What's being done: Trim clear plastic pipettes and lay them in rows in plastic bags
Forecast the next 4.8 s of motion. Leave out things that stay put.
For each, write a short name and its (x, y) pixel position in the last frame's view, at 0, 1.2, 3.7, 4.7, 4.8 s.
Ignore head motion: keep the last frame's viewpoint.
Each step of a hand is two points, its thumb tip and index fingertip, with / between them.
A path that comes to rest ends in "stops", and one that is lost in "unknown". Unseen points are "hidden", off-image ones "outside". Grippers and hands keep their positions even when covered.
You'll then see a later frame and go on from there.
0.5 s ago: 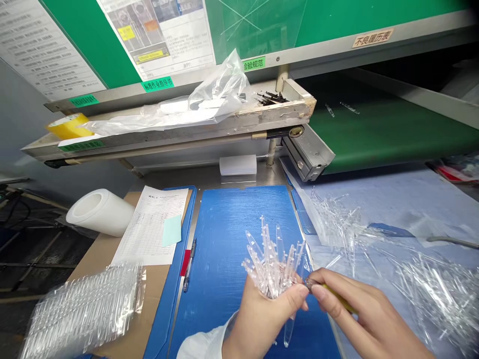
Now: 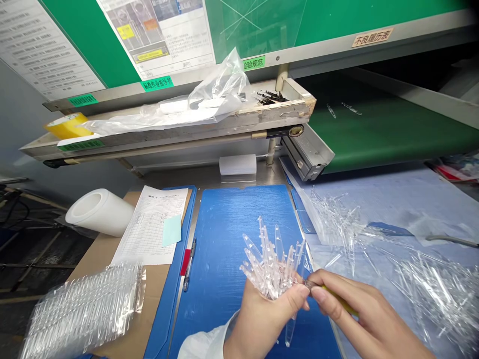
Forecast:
bunch of clear plastic pipettes: (271, 271) (273, 270) hidden (268, 249) (269, 252)
yellow and black utility knife: (337, 297) (322, 274) (361, 198) (355, 292) (354, 310)
right hand: (310, 292)/(314, 314) (294, 271)/(300, 286) (344, 201)/(348, 209) unknown

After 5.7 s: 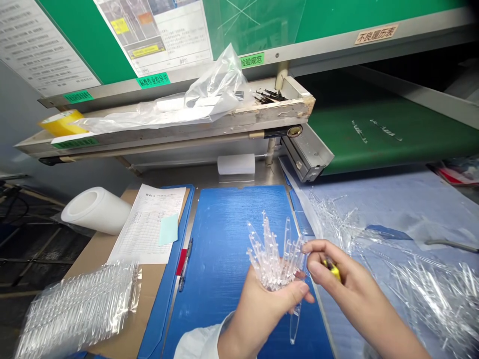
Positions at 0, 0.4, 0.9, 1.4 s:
yellow and black utility knife: (332, 269) (338, 297) stops
left hand: (312, 281)/(302, 275) (304, 281)/(300, 282) (304, 283)/(303, 292) (305, 282)/(305, 296)
right hand: (308, 260)/(305, 262) (311, 291)/(307, 303) (309, 289)/(309, 307) (308, 290)/(308, 308)

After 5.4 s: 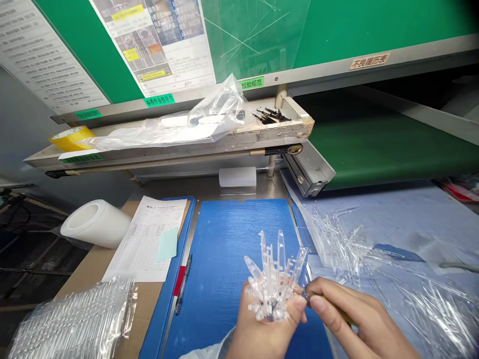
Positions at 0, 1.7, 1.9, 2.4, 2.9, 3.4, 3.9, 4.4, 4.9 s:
bunch of clear plastic pipettes: (272, 289) hidden (276, 272) (288, 297) (275, 285) (273, 285) (272, 287) (277, 285) (276, 276)
yellow and black utility knife: (341, 312) (360, 225) (369, 309) (355, 282) (342, 313) (341, 315) (332, 309) (322, 292) (358, 244)
clear plastic pipette: hidden hidden (322, 333) (319, 331) (301, 307) (297, 307) (294, 305) (294, 309) hidden
right hand: (308, 301)/(311, 321) (349, 227)/(350, 235) (342, 319)/(347, 336) (314, 275)/(314, 275) (315, 303)/(318, 328) (310, 305)/(314, 331) (306, 301)/(305, 315) (297, 284)/(310, 301) (346, 241)/(352, 249)

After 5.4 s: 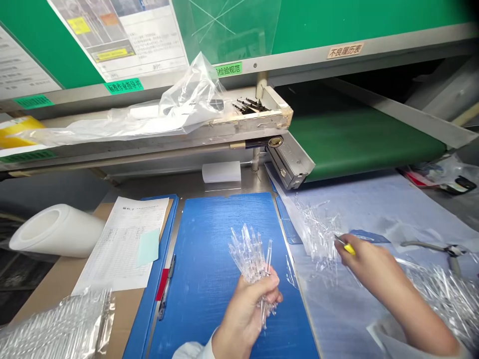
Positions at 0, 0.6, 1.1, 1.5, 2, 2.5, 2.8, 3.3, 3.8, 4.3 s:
bunch of clear plastic pipettes: (253, 263) (266, 290) (249, 277) (251, 271) (244, 274) (247, 276) (244, 275) (242, 276) (243, 278) (245, 280)
yellow and black utility knife: (332, 245) (324, 274) (312, 307) (291, 311) (299, 288) (298, 284) (300, 290) (304, 299) (307, 303) (305, 298)
clear plastic pipette: hidden (296, 332) (276, 260) (280, 282) (267, 276) (268, 283) (263, 283) (261, 283) hidden hidden
clear plastic pipette: hidden hidden hidden hidden (276, 301) (272, 299) (267, 294) stops
left hand: (278, 275)/(270, 273) (305, 324)/(303, 319) (276, 276)/(269, 271) (278, 288)/(273, 277) (276, 288)/(274, 286) (281, 292)/(276, 289) (274, 288)/(270, 286) (272, 287)/(268, 284) (272, 290)/(269, 285) (272, 290)/(272, 301)

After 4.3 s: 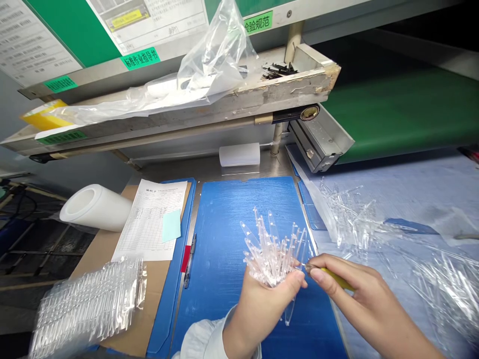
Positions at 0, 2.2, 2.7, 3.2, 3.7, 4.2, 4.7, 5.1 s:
bunch of clear plastic pipettes: (271, 259) (308, 270) (297, 256) (283, 248) (320, 266) (305, 252) (323, 243) (321, 247)
yellow and black utility knife: (341, 281) (399, 243) (388, 258) (394, 249) (365, 262) (354, 253) (408, 306) (403, 292)
clear plastic pipette: hidden hidden hidden hidden hidden hidden (364, 268) (348, 270)
left hand: (302, 270)/(302, 281) (354, 287)/(334, 284) (328, 272)/(318, 273) (310, 264)/(304, 266) (365, 290)/(350, 285) (344, 273)/(327, 265) (362, 258)/(351, 262) (362, 271)/(347, 268)
right hand: (308, 272)/(308, 283) (366, 227)/(366, 227) (360, 236)/(360, 232) (366, 226)/(376, 227) (349, 251)/(351, 269) (344, 248)/(352, 263) (367, 269)/(370, 300) (372, 251)/(352, 252)

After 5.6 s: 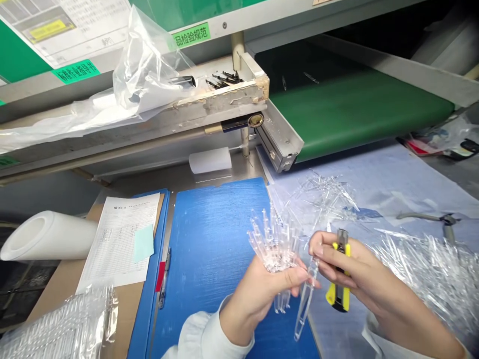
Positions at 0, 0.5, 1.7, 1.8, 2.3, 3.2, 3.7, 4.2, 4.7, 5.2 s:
bunch of clear plastic pipettes: (275, 249) (236, 243) (258, 240) (257, 241) (258, 244) (257, 245) (253, 246) (249, 268) (203, 265) (182, 182)
yellow and black utility knife: (341, 271) (359, 262) (322, 266) (323, 267) (324, 267) (324, 267) (317, 262) (336, 248) (312, 248) hidden
clear plastic pipette: (307, 291) (312, 232) (283, 247) (284, 251) (286, 251) (286, 249) (282, 250) hidden hidden hidden
left hand: (309, 268)/(306, 271) (270, 241)/(266, 246) (287, 250)/(283, 246) (288, 252)/(284, 249) (288, 255)/(286, 255) (288, 253)/(285, 255) (284, 255)/(283, 260) (281, 275)/(275, 275) (222, 267)/(224, 262) (191, 180)/(195, 181)
right hand: (313, 245)/(323, 261) (331, 234)/(337, 239) (300, 262)/(299, 275) (299, 264)/(297, 274) (300, 262)/(295, 270) (298, 260)/(296, 273) (294, 256)/(290, 260) (320, 222)/(318, 233) (305, 244)/(310, 247) (222, 175)/(224, 177)

